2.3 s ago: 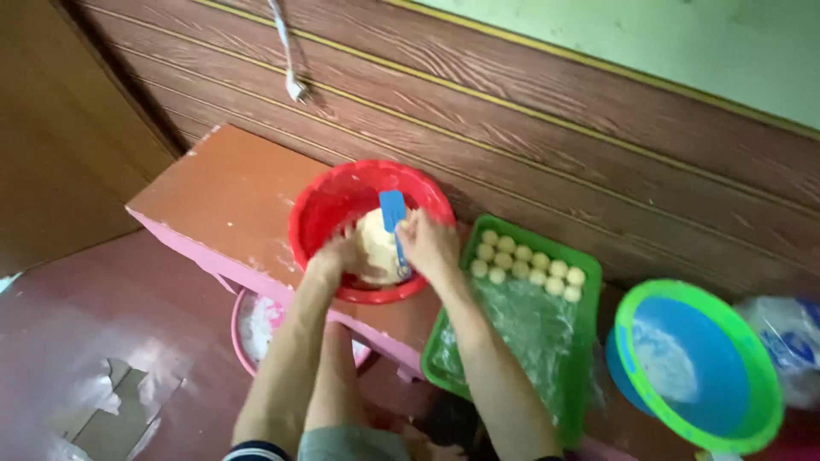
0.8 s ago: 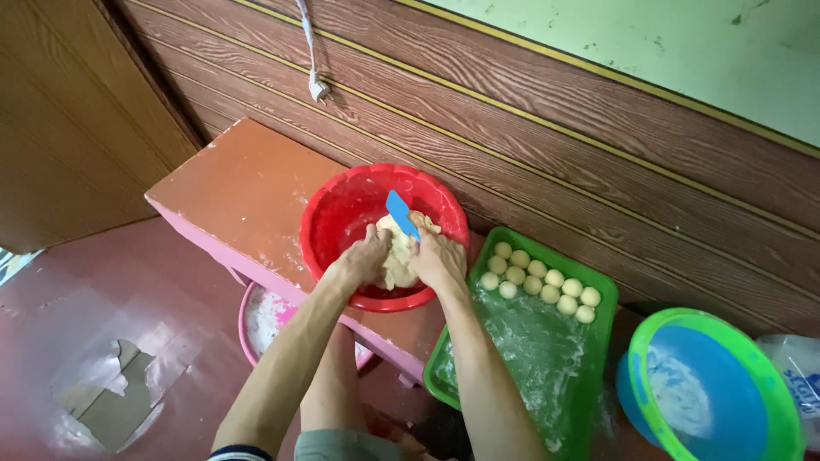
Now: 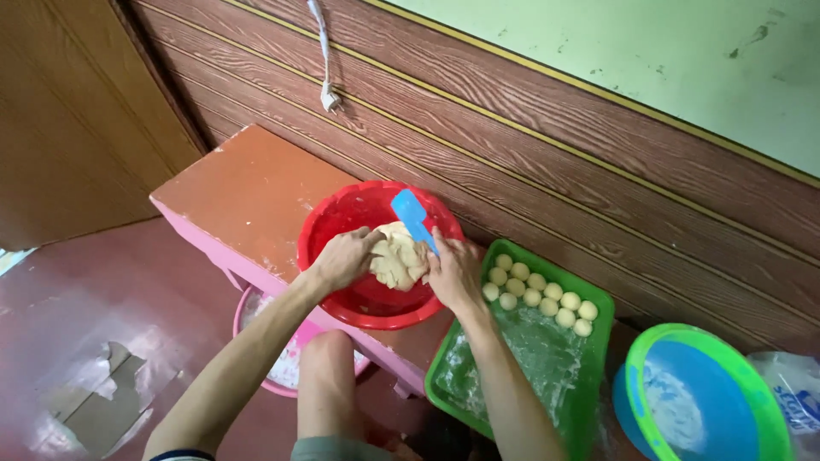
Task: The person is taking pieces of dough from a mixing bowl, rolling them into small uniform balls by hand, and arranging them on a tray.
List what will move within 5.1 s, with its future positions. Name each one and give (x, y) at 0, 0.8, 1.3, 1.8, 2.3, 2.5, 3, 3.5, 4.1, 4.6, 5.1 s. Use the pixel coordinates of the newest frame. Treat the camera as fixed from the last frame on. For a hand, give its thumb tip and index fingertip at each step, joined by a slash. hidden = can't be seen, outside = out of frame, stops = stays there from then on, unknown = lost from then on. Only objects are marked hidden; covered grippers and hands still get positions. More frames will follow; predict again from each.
blue spatula: (420, 228) (449, 239) (448, 229) (424, 284) (401, 266) (411, 286) (405, 290) (396, 275) (398, 284) (390, 282) (383, 291)
large lump of dough: (397, 256) (414, 269) (412, 268) (409, 264) stops
left hand: (372, 259)/(379, 241) (381, 286)/(403, 272) (391, 276)/(389, 253) (392, 268)/(383, 260) (386, 269)/(381, 262) (387, 272)/(384, 262) (377, 281)/(384, 262) (375, 278)/(381, 262) (380, 264)/(381, 260) (382, 260)/(380, 255) (385, 257)/(381, 251)
right hand: (431, 256)/(436, 228) (444, 264)/(457, 240) (454, 253)/(457, 227) (435, 313)/(436, 290) (407, 286)/(409, 266) (420, 315)/(420, 294) (414, 317)/(411, 292) (398, 287)/(399, 287) (400, 301)/(401, 291) (397, 307)/(395, 288) (394, 318)/(392, 304)

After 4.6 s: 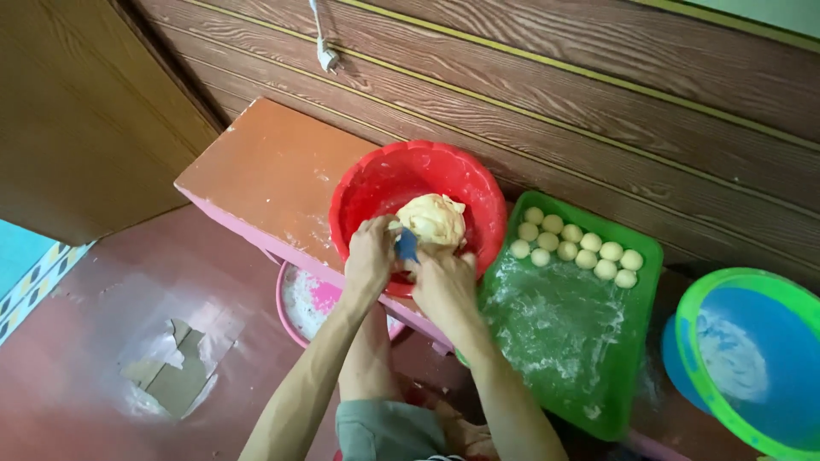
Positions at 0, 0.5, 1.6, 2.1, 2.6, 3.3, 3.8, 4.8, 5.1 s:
blue spatula: (410, 252) (404, 262) (428, 204) (423, 202) (423, 213) (430, 200) (429, 203) (437, 200) (419, 208)
large lump of dough: (430, 225) (430, 229) (424, 239) (419, 241) (419, 241) (427, 239) stops
small piece of dough: hidden hidden (384, 215) (374, 216) (366, 205) (374, 220) (379, 215) (390, 204) (381, 200)
left hand: (400, 230)/(397, 225) (402, 227)/(398, 221) (410, 226)/(391, 211) (375, 212)/(380, 215) (398, 206)/(366, 201) (374, 216)/(384, 207) (403, 204)/(407, 206) (394, 202)/(404, 200) (381, 199)/(392, 200)
right hand: (419, 277)/(416, 258) (416, 288)/(414, 274) (443, 226)/(440, 214) (449, 230)/(445, 217) (449, 233)/(449, 221) (451, 228)/(451, 215) (454, 229)/(451, 211) (449, 222)/(450, 217) (444, 233)/(435, 220)

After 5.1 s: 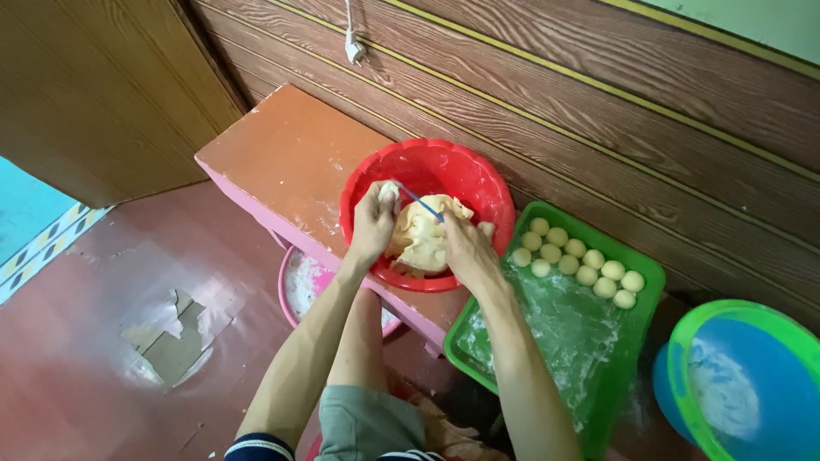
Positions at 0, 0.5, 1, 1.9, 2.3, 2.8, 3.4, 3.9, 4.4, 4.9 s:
blue spatula: (424, 205) (419, 208) (412, 206) (421, 206) (423, 206) (444, 196) (448, 203) (440, 202) (455, 210) (455, 210)
small piece of dough: (388, 192) (392, 192) (398, 197) (406, 202) (405, 208) (401, 204) (403, 204) (395, 207) (437, 218) (461, 213)
left hand: (388, 191)/(398, 193) (391, 195)/(402, 195) (398, 194)/(409, 210) (408, 196)/(422, 202) (407, 200)/(418, 210) (401, 209)/(409, 180) (410, 205)/(420, 208) (400, 195)/(401, 226) (427, 200)/(449, 205) (419, 202)/(434, 204)
right hand: (446, 232)/(439, 218) (447, 235)/(437, 228) (443, 253)/(436, 220) (448, 249)/(442, 217) (452, 242)/(443, 212) (457, 230)/(455, 208) (452, 230)/(451, 212) (446, 227)/(448, 198) (414, 238)/(454, 220) (448, 220)/(449, 238)

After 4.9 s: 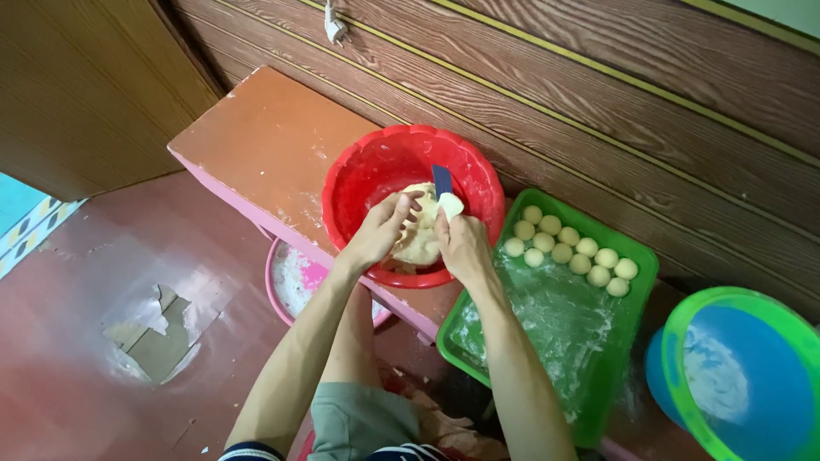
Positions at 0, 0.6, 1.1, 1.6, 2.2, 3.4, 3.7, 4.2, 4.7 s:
small piece of dough: (450, 205) (453, 202) (530, 239) (603, 315) (544, 312) (535, 300) (530, 294) (523, 317) (551, 292)
left hand: (405, 196)/(421, 196) (416, 206)/(421, 201) (415, 210)/(421, 204) (441, 236)/(446, 232) (496, 263)/(491, 228) (529, 299)/(551, 305) (520, 301)/(537, 298) (543, 308)/(515, 331) (574, 276)/(548, 306)
right hand: (436, 213)/(438, 231) (454, 213)/(445, 199) (532, 237)/(522, 228) (588, 308)/(580, 323) (540, 303)/(529, 336) (560, 310)/(546, 310) (545, 309)/(534, 313) (539, 311)/(531, 314) (562, 315)/(552, 310)

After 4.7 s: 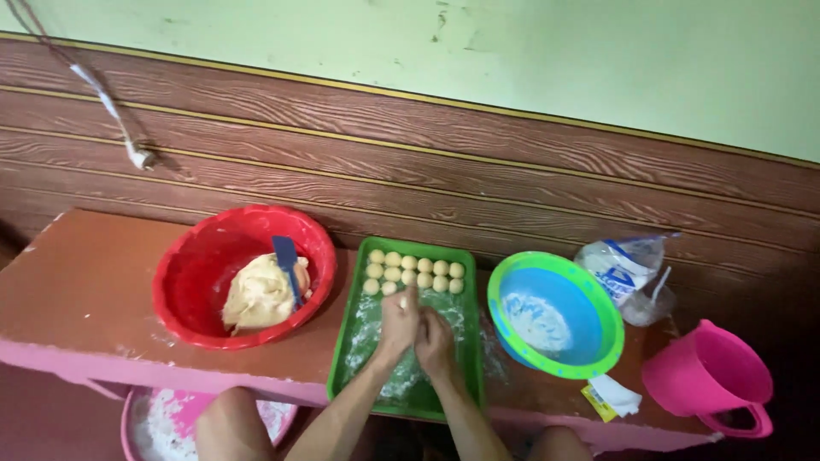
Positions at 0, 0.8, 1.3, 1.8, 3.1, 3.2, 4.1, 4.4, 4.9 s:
small piece of dough: (405, 303) (427, 304) (427, 301) (427, 298) hidden hidden hidden (421, 276) (442, 305)
left hand: (414, 283)/(406, 315) (435, 319)/(425, 281) (429, 320)/(425, 290) (425, 313)/(414, 285) (444, 317)/(430, 284) (416, 305)/(413, 286) (377, 288)/(388, 318) (423, 306)/(404, 287) (424, 309)/(424, 290)
right hand: (420, 318)/(413, 318) (432, 279)/(427, 291) (451, 287)/(445, 310) (429, 277)/(420, 275) (442, 280)/(428, 294) (434, 279)/(406, 272) (414, 287)/(404, 282) (430, 276)/(428, 262) (456, 285)/(442, 299)

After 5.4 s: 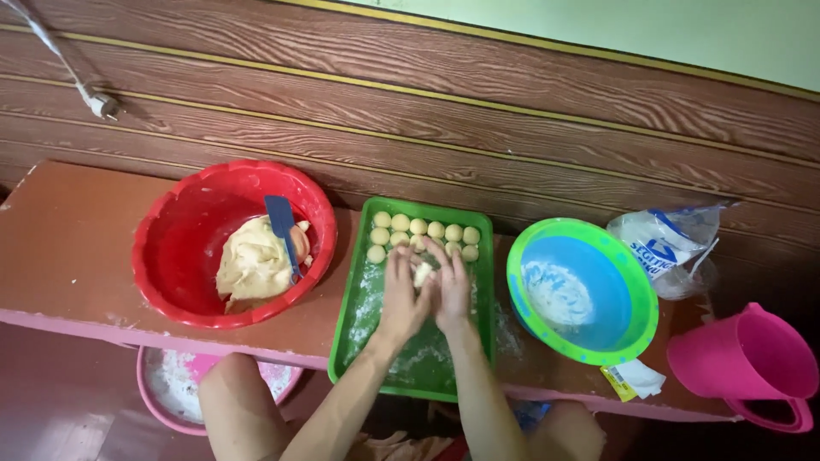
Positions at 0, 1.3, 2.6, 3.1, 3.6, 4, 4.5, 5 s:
small piece of dough: (423, 274) hidden (426, 274) (424, 280) (415, 277) (407, 275) (423, 275) (439, 264)
left hand: (435, 277)/(417, 245) (463, 311)/(436, 250) (423, 275)/(435, 269) (442, 283)/(437, 277) (397, 273)/(407, 307) (417, 282)/(421, 260) (432, 288)/(433, 249) (428, 275)/(433, 262)
right hand: (457, 248)/(426, 235) (443, 246)/(425, 245) (439, 255)/(423, 248) (444, 258)/(424, 255) (446, 254)/(423, 265) (415, 273)/(396, 292) (415, 276)/(403, 285) (438, 259)/(426, 274)

